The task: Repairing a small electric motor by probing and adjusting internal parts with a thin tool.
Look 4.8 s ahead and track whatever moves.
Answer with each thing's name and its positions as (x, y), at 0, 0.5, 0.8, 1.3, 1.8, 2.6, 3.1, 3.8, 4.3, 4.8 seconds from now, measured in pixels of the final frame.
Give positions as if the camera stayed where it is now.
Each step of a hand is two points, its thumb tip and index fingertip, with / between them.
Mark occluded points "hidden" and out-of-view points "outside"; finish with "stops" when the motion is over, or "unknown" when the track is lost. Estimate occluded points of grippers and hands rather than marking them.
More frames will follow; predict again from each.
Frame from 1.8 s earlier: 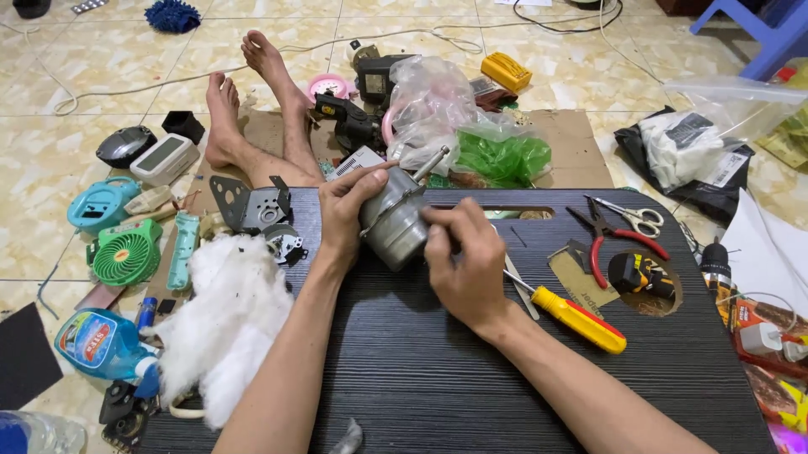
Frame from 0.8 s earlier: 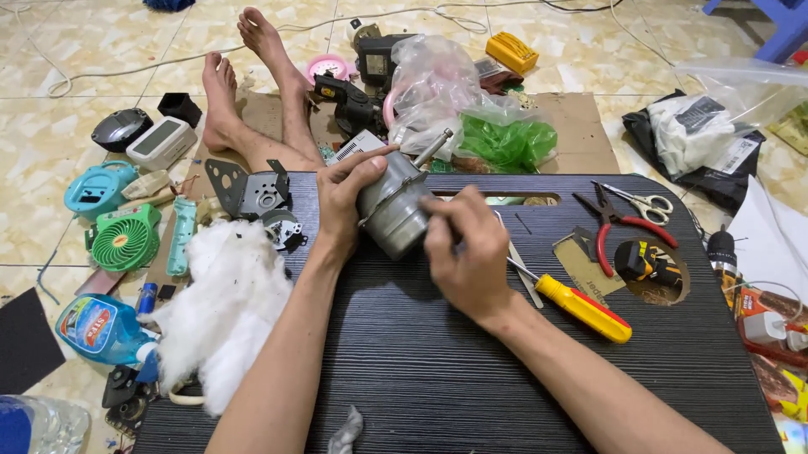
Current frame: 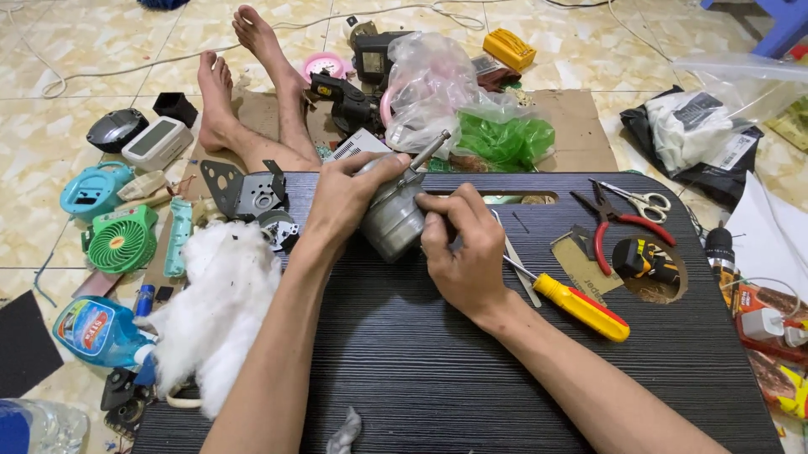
gray metal electric motor: (391, 209) (390, 205) (389, 206) (381, 210) (376, 212) (372, 207) stops
small dark sandpaper piece: (452, 232) (450, 231) (449, 230) (437, 236) (434, 243) (419, 247) (423, 242) (429, 236) (417, 248) (420, 248)
left hand: (414, 166)/(409, 158) (396, 165)/(400, 144) (406, 171)/(406, 152) (386, 173)/(391, 150) (343, 147)/(387, 158) (350, 163)/(381, 156) (349, 171)/(389, 161) stops
right hand: (432, 210)/(415, 202) (431, 206)/(414, 198) (427, 209)/(415, 198) (416, 214)/(404, 200) (409, 218)/(394, 198) (389, 235)/(384, 206) (391, 228)/(390, 197) (399, 221)/(392, 197) (385, 236)/(380, 209) (393, 233)/(384, 211)

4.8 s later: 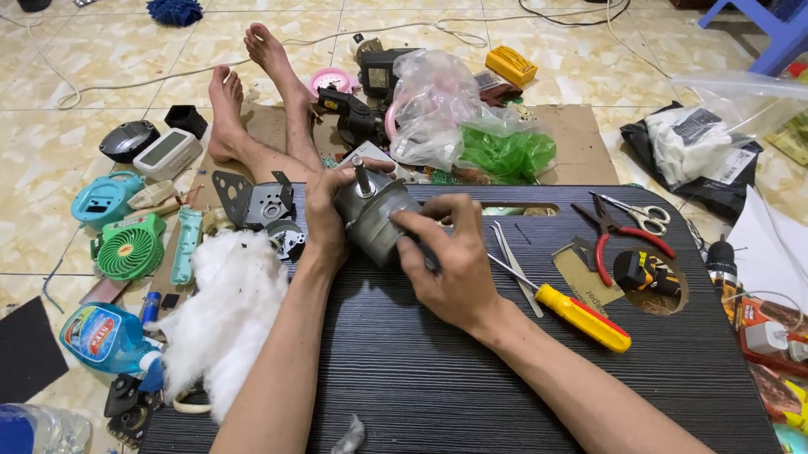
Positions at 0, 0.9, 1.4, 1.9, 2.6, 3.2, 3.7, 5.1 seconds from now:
small dark sandpaper piece: (425, 253) (438, 250) (439, 251) (446, 242) (445, 243) (442, 231) (439, 243) (450, 238)
left hand: (360, 177)/(397, 167) (357, 178)/(396, 168) (358, 177)/(395, 169) (359, 181)/(396, 172) (361, 178)/(397, 168) (372, 171)/(405, 162) (377, 174)/(397, 149) (361, 185)/(398, 143)
right hand: (399, 238)/(391, 216) (423, 223)/(402, 211) (421, 224)/(402, 214) (427, 218)/(411, 209) (427, 216)/(409, 206) (417, 218)/(417, 200) (411, 224)/(403, 205) (433, 215)/(417, 202)

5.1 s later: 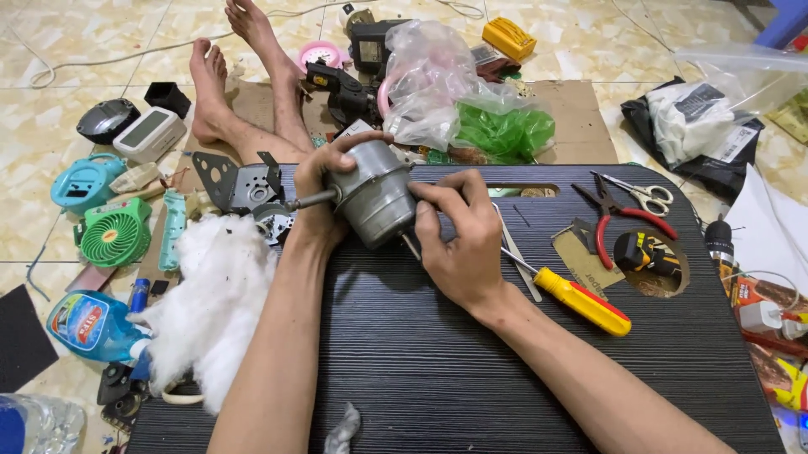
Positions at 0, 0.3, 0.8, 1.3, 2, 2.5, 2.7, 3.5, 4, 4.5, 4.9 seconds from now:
small dark sandpaper piece: (443, 223) (445, 222) (441, 223) (433, 231) (432, 232) (438, 224) (443, 220) (442, 225) (427, 238) hidden hidden
left hand: (350, 169)/(388, 125) (350, 166)/(386, 123) (347, 167)/(382, 126) (348, 168)/(385, 129) (347, 170)/(383, 130) (349, 171)/(387, 131) (350, 174)/(388, 134) (370, 168)/(390, 136) (360, 167)/(388, 127) (363, 169)/(388, 126) (371, 169)/(393, 128)
right hand: (425, 200)/(408, 187) (428, 199)/(412, 185) (421, 199)/(408, 186) (416, 205)/(400, 194) (413, 205)/(397, 195) (420, 198)/(404, 188) (425, 194)/(407, 186) (424, 199)/(405, 189) (407, 210)/(391, 198) (405, 212)/(390, 202) (415, 200)/(397, 193)

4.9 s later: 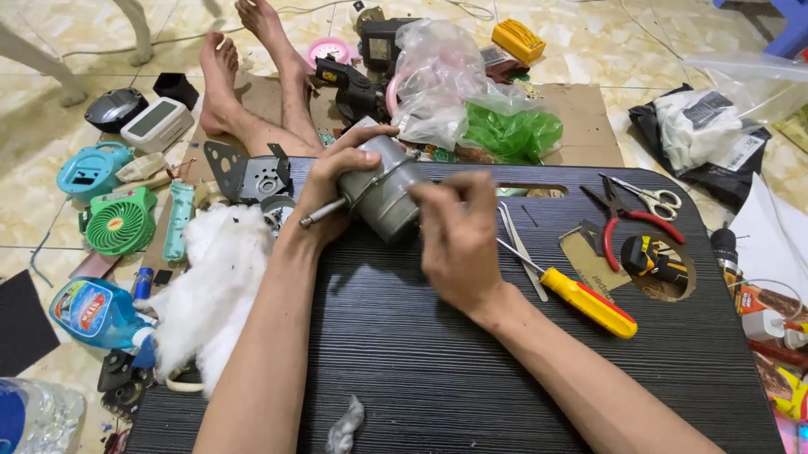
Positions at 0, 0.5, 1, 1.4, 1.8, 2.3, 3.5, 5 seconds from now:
left hand: (383, 165)/(405, 124) (380, 166)/(404, 127) (381, 167)/(405, 127) (380, 166)/(403, 126) (378, 166)/(401, 126) (377, 170)/(403, 131) (373, 167)/(396, 127) (365, 142)/(394, 123)
right hand: (425, 197)/(408, 189) (417, 204)/(400, 197) (406, 215)/(387, 202) (420, 200)/(406, 188) (401, 216)/(396, 199) (409, 212)/(405, 189) (402, 206)/(404, 181) (393, 220)/(400, 179)

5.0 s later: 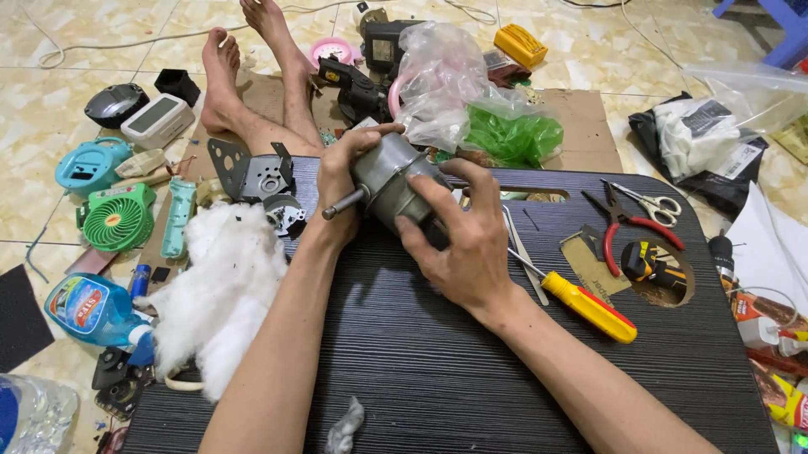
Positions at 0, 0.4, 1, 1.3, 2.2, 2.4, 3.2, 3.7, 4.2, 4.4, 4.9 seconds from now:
left hand: (375, 138)/(402, 120) (378, 131)/(415, 125) (408, 122)/(426, 135) (396, 133)/(415, 125) (385, 137)/(400, 153) (389, 131)/(398, 162) (385, 132)/(402, 149) (383, 134)/(401, 152) (391, 126)/(399, 159) (388, 130)/(405, 150) (387, 128)/(407, 138)
right hand: (399, 218)/(408, 176) (386, 235)/(403, 182) (394, 217)/(429, 166) (400, 214)/(423, 172) (409, 208)/(420, 173) (410, 206)/(421, 173) (401, 214)/(408, 188) (402, 216)/(403, 192) (406, 210)/(411, 182) (397, 220)/(401, 190) (410, 207)/(417, 179)

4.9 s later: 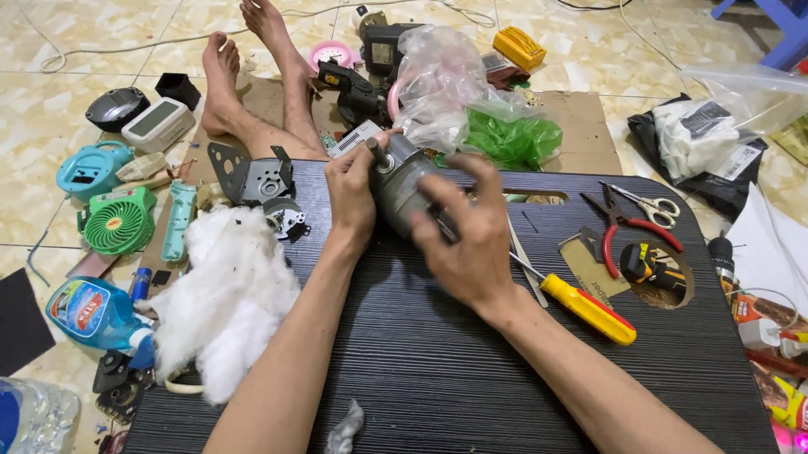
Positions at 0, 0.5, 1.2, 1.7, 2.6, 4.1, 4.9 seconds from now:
gray metal electric motor: (407, 185) (407, 187) (411, 176) (413, 174) (404, 172) (410, 169) (413, 173)
left hand: (388, 134)/(407, 143) (390, 133)/(402, 158) (381, 145)/(395, 119) (415, 139)/(402, 121) (409, 145)/(397, 122) (416, 141)/(402, 121) (405, 141)/(405, 120)
right hand: (411, 211)/(418, 183) (415, 205)/(419, 173) (412, 208)/(437, 162) (418, 201)/(447, 161) (394, 220)/(421, 164) (419, 200)/(432, 158) (412, 207)/(435, 161)

